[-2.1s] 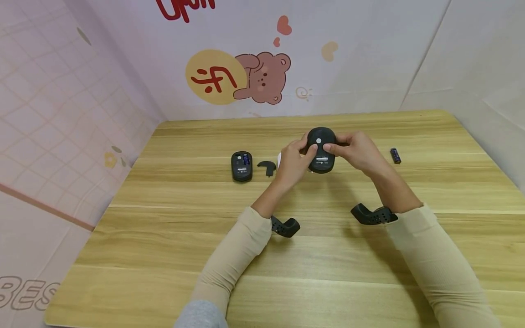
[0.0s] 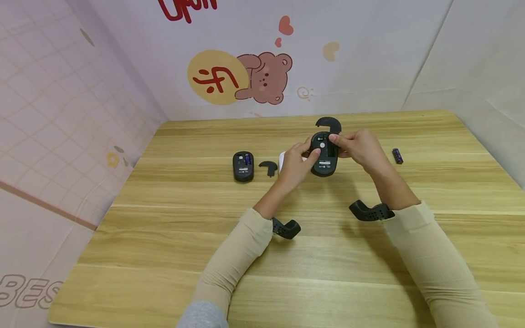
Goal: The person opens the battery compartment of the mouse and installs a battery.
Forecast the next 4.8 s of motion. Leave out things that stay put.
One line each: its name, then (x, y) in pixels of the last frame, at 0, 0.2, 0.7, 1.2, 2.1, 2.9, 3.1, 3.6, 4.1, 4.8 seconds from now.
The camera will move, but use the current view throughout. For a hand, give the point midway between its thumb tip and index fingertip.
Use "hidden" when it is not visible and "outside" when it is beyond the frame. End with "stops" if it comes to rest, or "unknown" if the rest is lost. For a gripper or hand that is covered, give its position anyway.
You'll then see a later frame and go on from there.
black curved battery cover: (331, 123) (331, 124) (333, 118) (346, 112) (361, 132) (361, 151) (360, 153) (358, 158) stops
right hand: (333, 140) (334, 138) (335, 131) (342, 125) (360, 142) (362, 159) (361, 161) (362, 168) stops

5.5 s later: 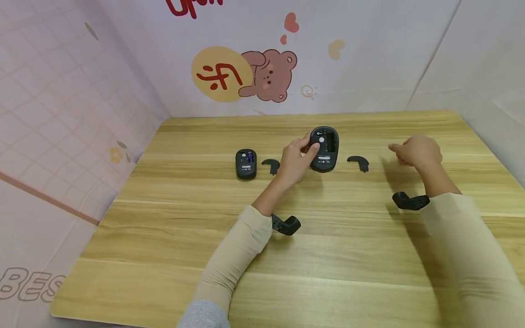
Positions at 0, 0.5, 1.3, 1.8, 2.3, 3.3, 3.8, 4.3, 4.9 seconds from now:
blue AA battery: (401, 155) (401, 155) (401, 157) (400, 157) (390, 151) (365, 139) (355, 138) (349, 136) (341, 136)
right hand: (396, 155) (408, 157) (403, 162) (403, 161) (393, 155) (366, 143) (357, 143) (350, 140) (342, 139)

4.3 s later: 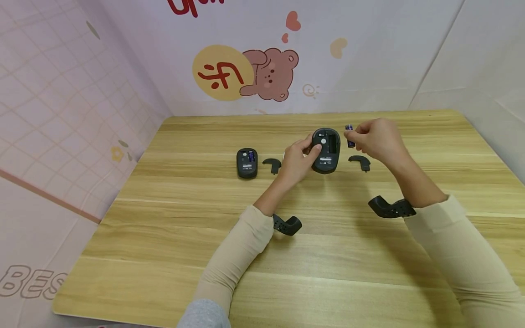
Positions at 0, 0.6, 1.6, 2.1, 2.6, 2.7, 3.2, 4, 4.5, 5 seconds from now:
blue AA battery: (350, 136) (343, 136) (338, 136) (337, 136) (337, 136) (337, 137) (335, 140) stops
right hand: (351, 139) (343, 139) (339, 135) (337, 134) (339, 135) (339, 136) (337, 142) (338, 138) (336, 128) (336, 131)

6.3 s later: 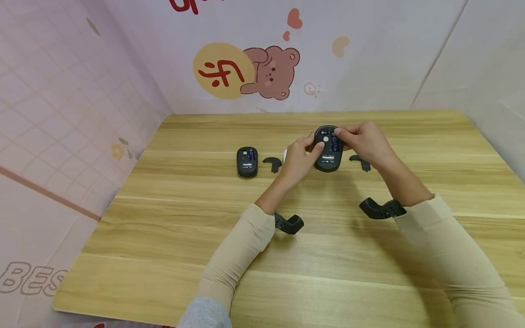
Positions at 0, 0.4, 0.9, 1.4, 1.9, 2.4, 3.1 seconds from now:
black wireless mouse: (328, 149) (328, 149) (332, 149) (331, 152) (332, 157) (335, 163) (337, 163)
blue AA battery: (335, 142) (335, 143) (339, 143) (337, 144) (336, 152) (340, 157) (342, 157)
left hand: (323, 136) (322, 136) (326, 137) (325, 139) (327, 146) (331, 151) (334, 156)
right hand: (335, 131) (335, 133) (340, 131) (357, 120) stops

